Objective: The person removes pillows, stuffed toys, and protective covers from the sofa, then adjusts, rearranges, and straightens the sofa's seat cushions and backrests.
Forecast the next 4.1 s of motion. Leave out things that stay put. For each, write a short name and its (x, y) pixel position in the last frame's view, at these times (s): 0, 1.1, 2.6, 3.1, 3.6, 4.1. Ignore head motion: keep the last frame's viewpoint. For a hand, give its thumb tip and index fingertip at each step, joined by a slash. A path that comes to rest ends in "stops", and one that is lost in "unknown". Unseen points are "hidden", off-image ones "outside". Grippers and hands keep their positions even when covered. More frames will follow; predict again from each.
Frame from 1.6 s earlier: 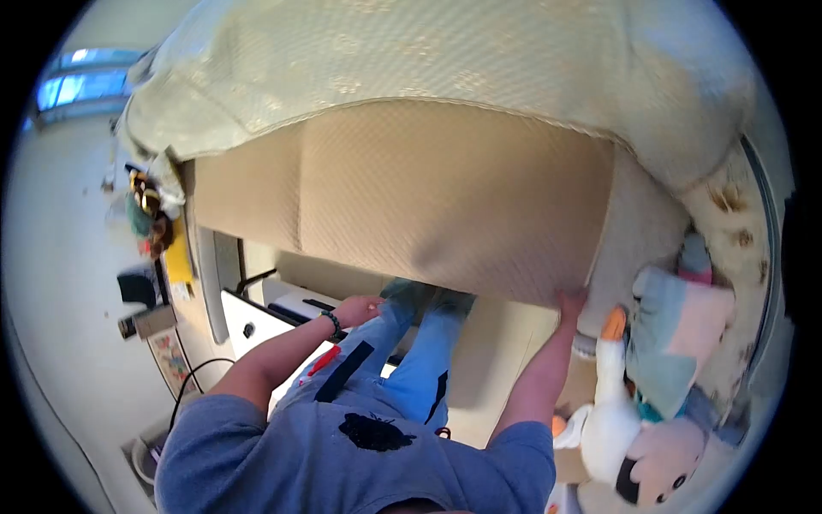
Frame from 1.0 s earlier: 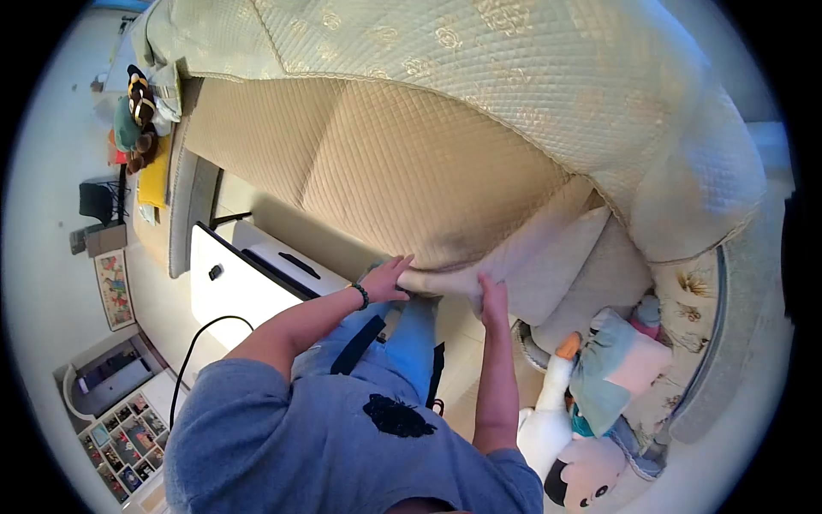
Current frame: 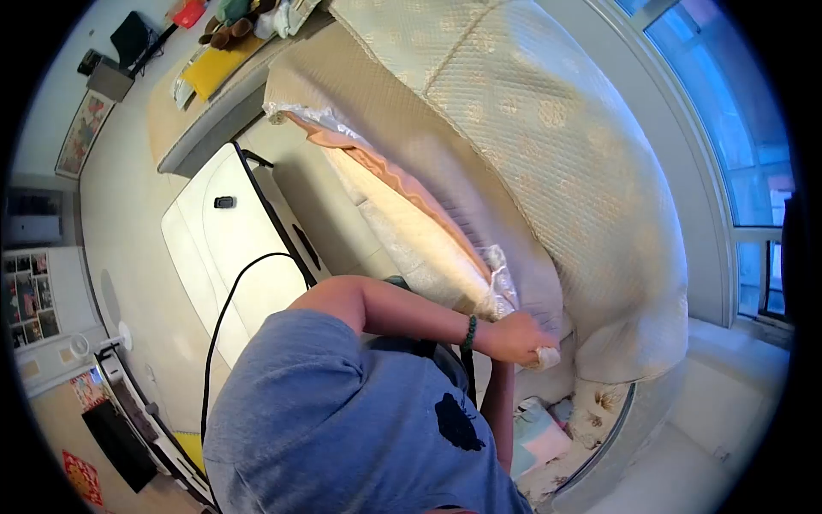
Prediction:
beige quilted seat cover: (430, 199) (428, 191) (416, 171) (393, 145) stops
small pale green quilted cover: (578, 180) (578, 180) (565, 164) (588, 173) (584, 240) (537, 255)
left hand: (539, 347)/(544, 339) (450, 199)/(466, 206) (479, 259)/(481, 249) (495, 189)/(489, 207) (602, 233)/(608, 242) (498, 347)/(512, 350)
right hand: (479, 323)/(496, 306) (507, 268)/(514, 264) (652, 300)/(653, 298) (712, 342)/(714, 332) (607, 436)/(613, 414) (530, 364)/(519, 331)

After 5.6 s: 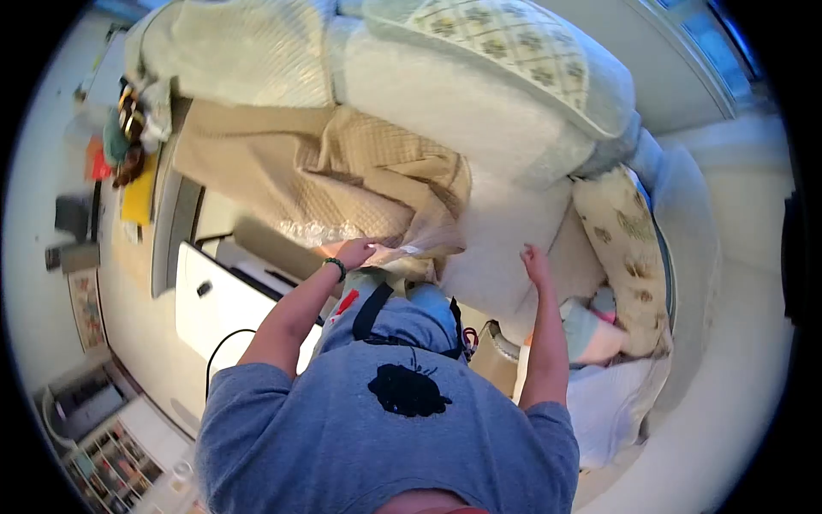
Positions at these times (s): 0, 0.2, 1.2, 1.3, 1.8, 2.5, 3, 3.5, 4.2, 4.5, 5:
beige quilted seat cover: (334, 180) (334, 180) (294, 178) (284, 177) (196, 191) (190, 214) (170, 185) (157, 159) (113, 163) (106, 171) (82, 174)
left hand: (375, 250)/(374, 243) (361, 267)/(359, 262) (287, 279)/(287, 272) (292, 275)/(289, 261) (238, 261)/(241, 231) (177, 279)/(181, 259) (150, 226)/(150, 220) (176, 175)/(184, 171) (108, 196)/(108, 186) (106, 199)/(104, 184) (104, 178)/(102, 152)
right hand: (518, 257)/(524, 247) (473, 225)/(489, 208) (389, 226)/(393, 227) (350, 244)/(350, 245) (225, 267)/(225, 256) (239, 161)/(241, 169) (183, 192)/(189, 187) (156, 200)/(160, 196) (170, 124)/(187, 126) (153, 144)/(158, 140) (115, 155)/(114, 154)

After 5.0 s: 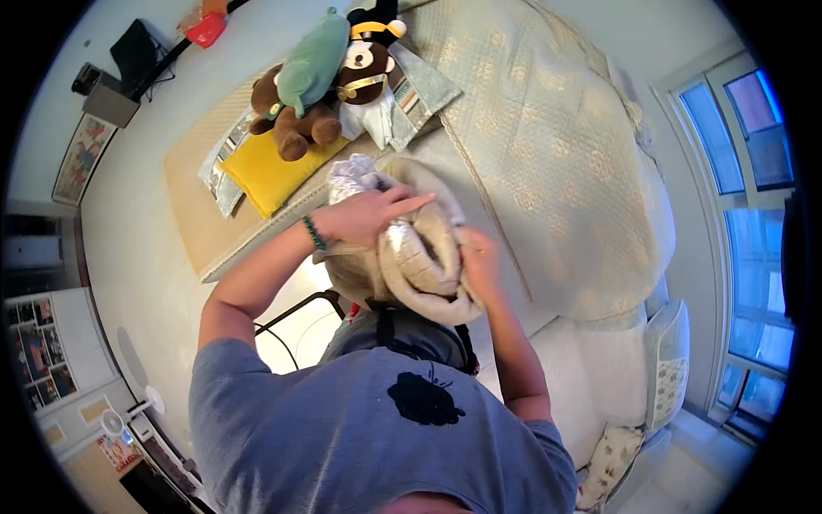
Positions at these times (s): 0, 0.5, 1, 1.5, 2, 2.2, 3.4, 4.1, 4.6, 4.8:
beige quilted seat cover: (405, 244) (458, 236) (307, 38) (327, 105) (328, 95) (345, 92) (324, 75) stops
large pale green quilted cover: (552, 167) (552, 167) (552, 167) (552, 167) (552, 167) (552, 167) (560, 118) (518, 74) (484, 23) (471, 10)
left hand: (381, 239)/(433, 199) (475, 206)/(500, 164) outside (290, 68)/(269, 64) (275, 49)/(267, 53) (322, 45)/(314, 33) (581, 169)/(579, 168) (513, 98)/(510, 76) (432, 97)/(446, 74) (441, 29)/(448, 20)
right hand: (460, 247)/(453, 236) (526, 214)/(525, 195) (493, 186)/(501, 179) (437, 256)/(441, 253) (497, 269)/(504, 266) (575, 268)/(592, 268) (556, 254)/(565, 262) (501, 170)/(485, 160) (451, 66)/(450, 62) (448, 39)/(463, 31)

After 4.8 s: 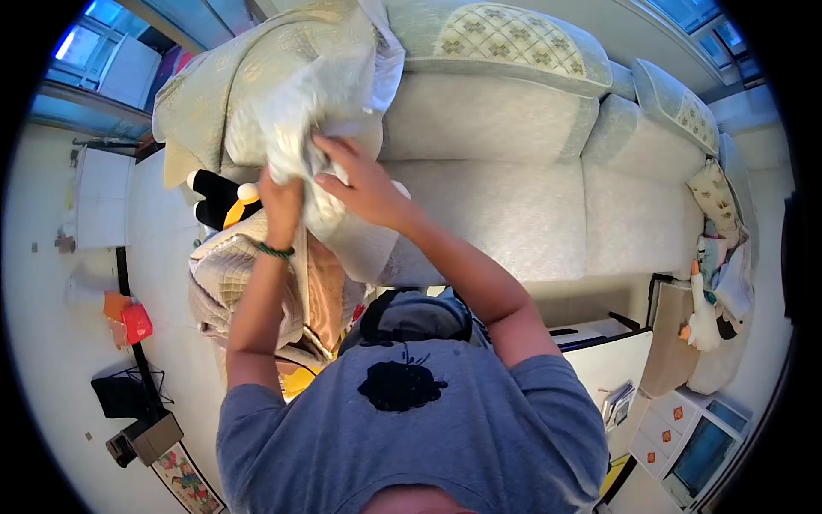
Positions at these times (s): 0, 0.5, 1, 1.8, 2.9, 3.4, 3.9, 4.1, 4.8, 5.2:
large pale green quilted cover: (283, 109) (212, 119) (254, 131) (257, 140) stops
left hand: (298, 166)/(289, 148) (100, 156)/(88, 155) (241, 204)/(220, 198) (362, 241)/(368, 240) (412, 293)/(411, 289) (409, 381)/(404, 381) (416, 377)/(425, 368) (418, 379)/(420, 373) (399, 364)/(405, 356) (387, 337)/(390, 328)
right hand: (327, 178)/(322, 150) (502, 230)/(502, 226) (506, 271)/(507, 269) (349, 255)/(356, 248) (458, 428)/(456, 425) (506, 406)/(505, 400) (427, 402)/(417, 396) (417, 399)/(414, 394) (399, 378)/(408, 367) (417, 311)/(414, 302)

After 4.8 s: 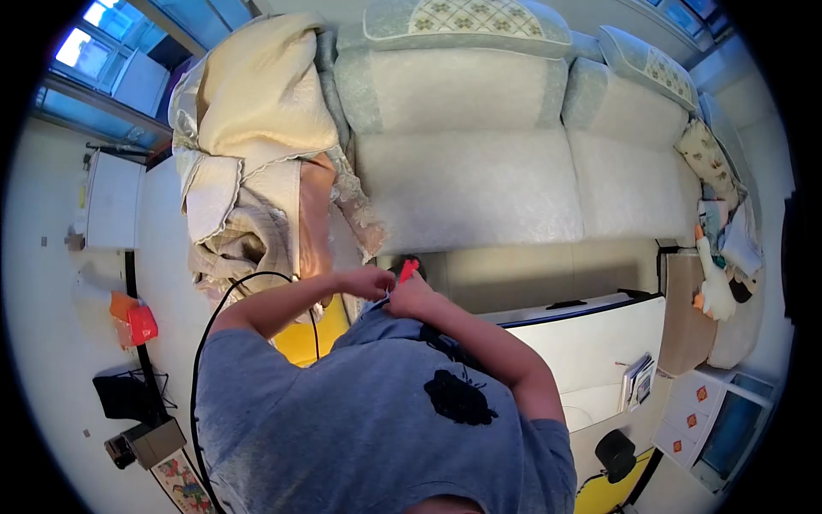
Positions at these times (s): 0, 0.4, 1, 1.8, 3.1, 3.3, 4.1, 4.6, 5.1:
long grey back cushion: (450, 90) (450, 90) (450, 90) (450, 90) (447, 98) (445, 105) (504, 181) (500, 184) (512, 205)
left hand: (386, 295)/(393, 288) (374, 272)/(378, 264) (359, 200)/(363, 190) (334, 176)/(334, 174) (360, 69)/(343, 74) (366, 99)/(349, 104) (440, 244)/(438, 238) (409, 191)/(399, 192) (428, 184)/(423, 197)
right hand: (385, 308)/(397, 302) (401, 234)/(399, 229) (448, 229)/(449, 223) (452, 223)/(453, 221) (453, 206)/(453, 205) (462, 144)/(469, 147) (510, 187)/(530, 201) (524, 187)/(518, 196) (532, 187)/(521, 185)

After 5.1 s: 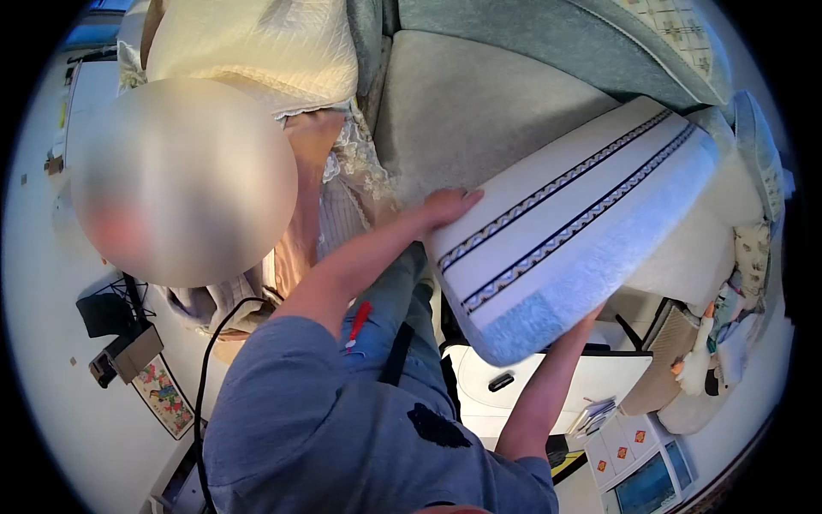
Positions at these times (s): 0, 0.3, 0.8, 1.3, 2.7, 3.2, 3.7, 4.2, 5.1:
long grey back cushion: (565, 231) (570, 243) (558, 202) (536, 193) (186, 495) (236, 375) (241, 388) (231, 385) (231, 385)
left hand: (479, 196)/(464, 200) (474, 264)/(476, 259) (504, 244)/(495, 191) (526, 211)/(499, 177) (166, 476)/(151, 452) (265, 380)/(260, 377) (261, 372)/(263, 376) (196, 330)/(187, 331) (396, 227)/(392, 203)
right hand: (609, 273)/(596, 253) (600, 303)/(581, 281) (503, 264)/(509, 252) (500, 254)/(484, 242) (229, 421)/(233, 402) (299, 389)/(288, 376) (353, 377)/(358, 361) (481, 357)/(487, 347) (520, 283)/(535, 269)

